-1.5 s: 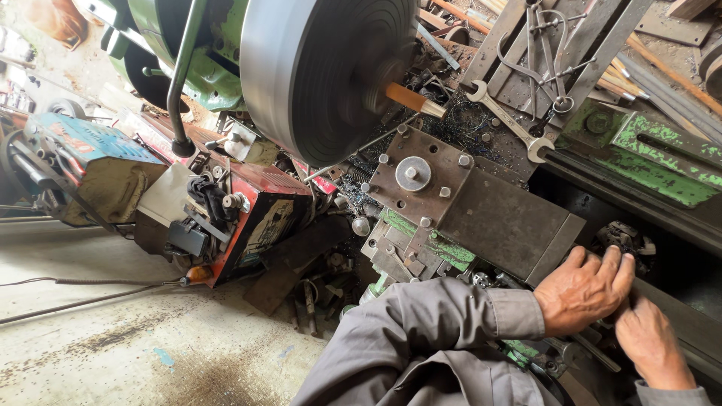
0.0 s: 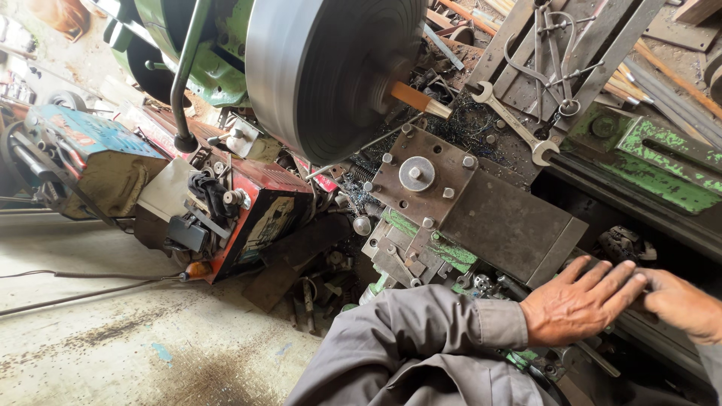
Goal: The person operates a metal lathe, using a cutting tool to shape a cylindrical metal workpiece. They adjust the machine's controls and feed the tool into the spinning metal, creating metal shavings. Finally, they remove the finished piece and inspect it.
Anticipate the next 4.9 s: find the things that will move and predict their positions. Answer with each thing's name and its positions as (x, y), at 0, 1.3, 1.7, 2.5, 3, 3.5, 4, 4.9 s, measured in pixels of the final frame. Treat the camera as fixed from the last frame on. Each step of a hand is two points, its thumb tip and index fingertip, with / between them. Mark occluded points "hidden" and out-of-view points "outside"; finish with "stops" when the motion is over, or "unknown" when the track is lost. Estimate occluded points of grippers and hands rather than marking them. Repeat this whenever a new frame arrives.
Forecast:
chrome ball crank handle: hidden hidden (608, 283) (626, 280) (604, 286) stops
small green handwheel: hidden (348, 315) (352, 321) (360, 332) (362, 331) (360, 329) stops
left hand: (610, 318)/(640, 274) (611, 306)/(618, 253) (492, 351)/(514, 318) (381, 374)/(385, 349) (363, 318)/(360, 312) (365, 325)/(359, 316) (362, 313)/(358, 306) (370, 307)/(362, 295)
right hand: (635, 300)/(615, 288) (589, 291)/(624, 261) (584, 287)/(614, 284) (613, 292)/(630, 314) (501, 321)/(528, 310) (445, 283)/(484, 263) (449, 267)/(484, 257) (478, 296)/(494, 277)

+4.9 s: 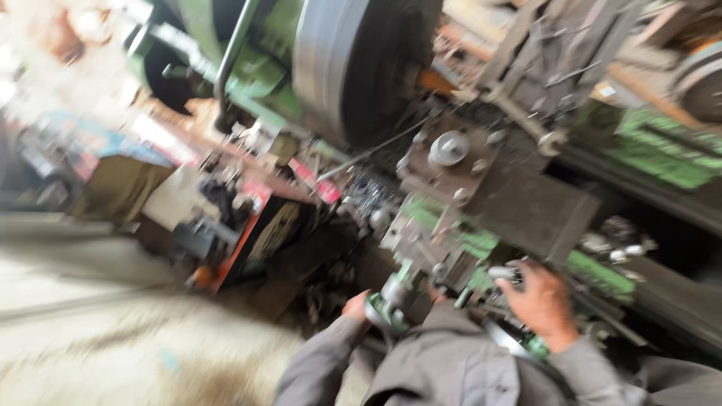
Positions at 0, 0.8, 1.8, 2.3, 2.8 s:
short metal sleeve: (505, 275) (599, 329) (576, 249) (559, 202) (565, 187)
left hand: (388, 303)/(378, 294) (258, 138)/(236, 116) (340, 19)/outside unknown
right hand: (500, 279)/(514, 261) (605, 334)/(608, 315) (582, 272)/(581, 243) (549, 226)/(560, 195) (548, 205)/(577, 178)

